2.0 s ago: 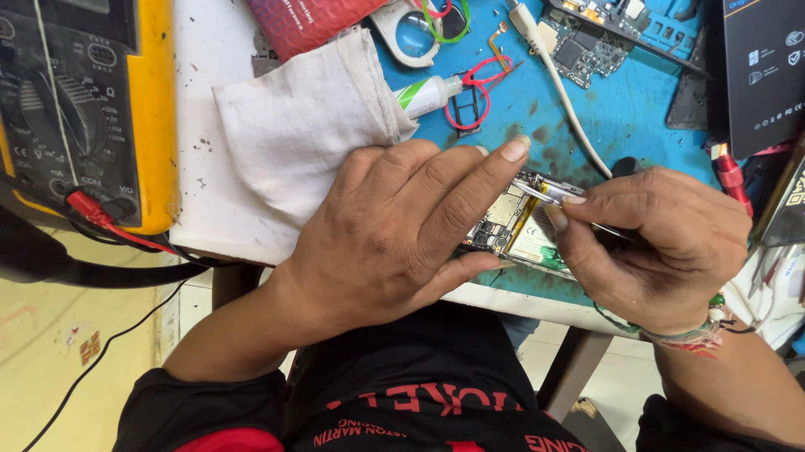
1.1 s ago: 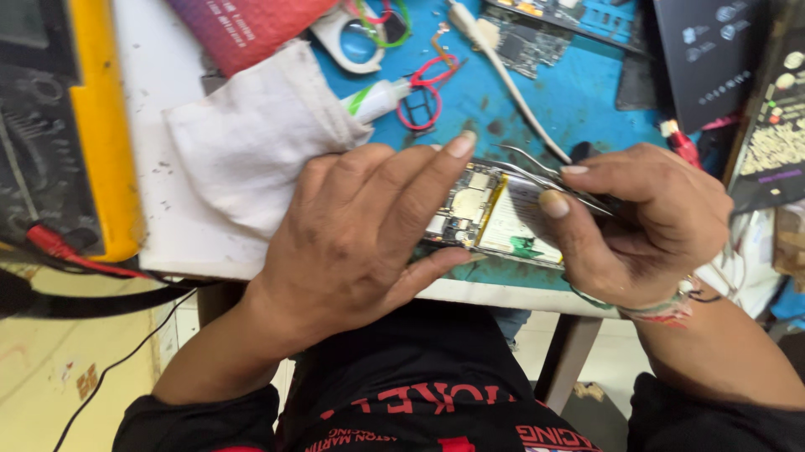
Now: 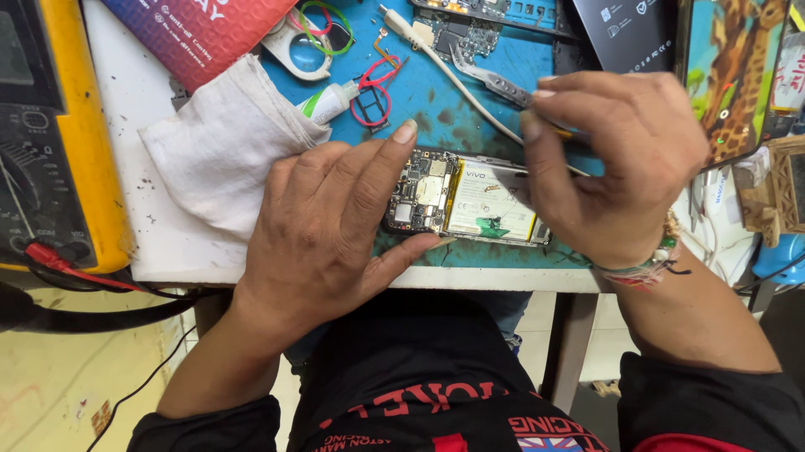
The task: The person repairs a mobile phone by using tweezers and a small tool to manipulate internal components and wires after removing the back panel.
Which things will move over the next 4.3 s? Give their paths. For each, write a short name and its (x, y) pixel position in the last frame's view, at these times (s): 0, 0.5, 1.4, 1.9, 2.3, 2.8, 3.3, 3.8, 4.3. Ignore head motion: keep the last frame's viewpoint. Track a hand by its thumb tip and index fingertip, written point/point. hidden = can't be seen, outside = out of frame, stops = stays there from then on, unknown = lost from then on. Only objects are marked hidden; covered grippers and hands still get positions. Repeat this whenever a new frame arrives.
opened phone with exposed battery: (455, 196) (457, 201) (442, 212) (446, 196) (449, 195) (446, 196) (444, 192) (447, 183) (446, 179)
left hand: (437, 243)/(401, 127) (433, 245)/(400, 130) (434, 248)/(395, 136) (435, 245)/(427, 160) (443, 247)/(432, 165) (443, 252)/(438, 173) (439, 248)/(430, 147) (433, 235)/(420, 135) (421, 238)/(423, 137)
right hand: (549, 122)/(552, 104) (780, 139)/(782, 101) (498, 163)/(497, 138) (463, 153)/(466, 134) (465, 155)/(465, 133) (460, 152)/(462, 130) (469, 149)/(468, 127) (472, 156)/(469, 123) (474, 151)/(472, 117)

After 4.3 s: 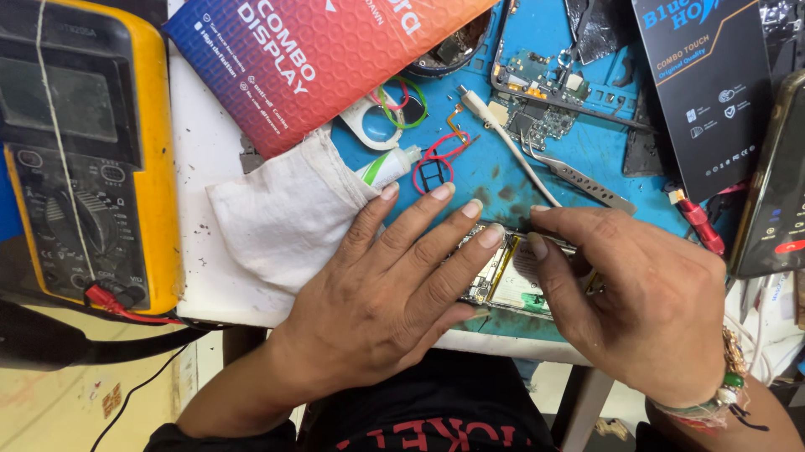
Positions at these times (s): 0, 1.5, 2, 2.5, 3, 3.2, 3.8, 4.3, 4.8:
opened phone with exposed battery: (506, 269) (558, 414) hidden hidden hidden hidden hidden hidden hidden
pink rubber bands: (438, 163) (438, 163) (438, 163) (438, 163) (438, 163) (432, 173) (421, 150) (423, 152) (428, 158)
white and green glue tube: (387, 168) (387, 168) (387, 168) (387, 168) (387, 168) (382, 176) (353, 162) stops
white cloth: (293, 211) (293, 211) (293, 211) (293, 211) (293, 211) (286, 221) (267, 221) stops
left hand: (469, 316)/(491, 229) outside/(426, 263) (414, 430)/(413, 270) (425, 410)/(421, 266) (467, 295)/(453, 235) (468, 290)/(439, 221) (466, 281)/(416, 192) (469, 287)/(437, 204) (472, 294)/(452, 223)
right hand: (538, 244)/(543, 214) (591, 411)/(622, 357) (652, 432)/(647, 436) (640, 444)/(636, 443) (650, 446)/(643, 444) (653, 444)/(642, 437) (654, 443)/(640, 430) (673, 427)/(657, 412) (649, 429)/(641, 400)

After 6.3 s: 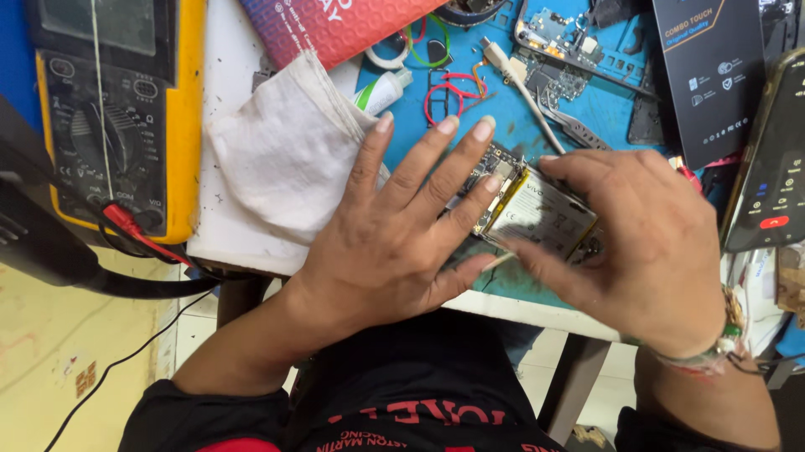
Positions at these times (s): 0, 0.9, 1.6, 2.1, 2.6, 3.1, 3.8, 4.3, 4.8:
opened phone with exposed battery: (518, 203) (502, 209) (505, 208) (502, 209) (503, 209) (500, 210) (500, 213) (500, 206) (502, 206)
left hand: (492, 259)/(489, 175) (496, 271)/(502, 160) (491, 270)/(503, 156) (493, 273)/(489, 166) (497, 268)/(493, 179) (494, 265)/(492, 182) (490, 261)/(487, 184) (492, 260)/(486, 181) (489, 257)/(480, 186)
right hand: (514, 238)/(555, 163) (548, 204)/(527, 172) (547, 209)/(529, 173) (541, 206)/(528, 173) (537, 215)/(518, 177) (535, 209)/(502, 179) (537, 201)/(519, 175) (542, 199)/(498, 171) (548, 189)/(530, 170)

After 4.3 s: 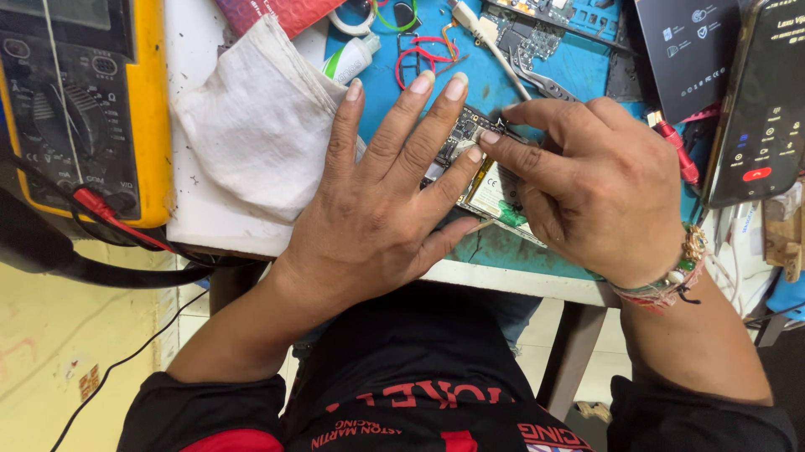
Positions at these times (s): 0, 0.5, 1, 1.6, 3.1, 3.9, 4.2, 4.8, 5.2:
right hand: (525, 163)/(477, 135) (530, 153)/(510, 132) (514, 166)/(486, 133) (527, 135)/(534, 118) (497, 109)/(526, 80) stops

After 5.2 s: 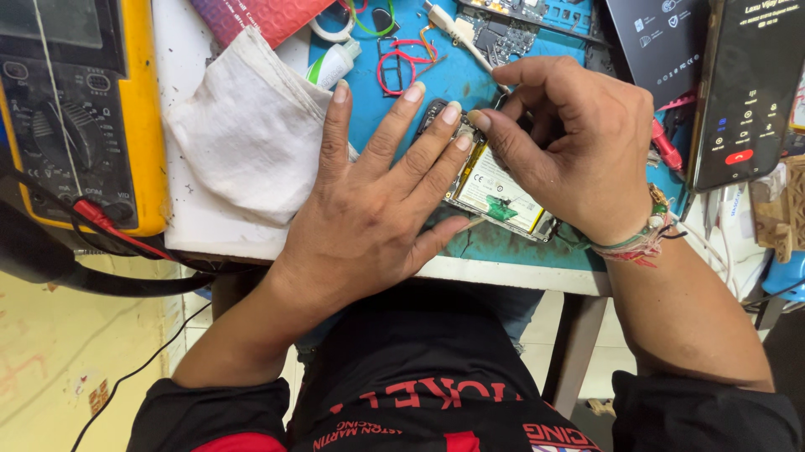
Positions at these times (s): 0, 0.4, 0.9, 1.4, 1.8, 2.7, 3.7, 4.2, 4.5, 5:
left hand: (466, 224)/(461, 138) (466, 223)/(472, 123) (466, 224)/(466, 121) (466, 224)/(465, 121) (467, 223)/(464, 121) (469, 226)/(460, 129) (470, 224)/(452, 117) (471, 226)/(464, 118) (471, 225)/(467, 122) (471, 225)/(466, 133)

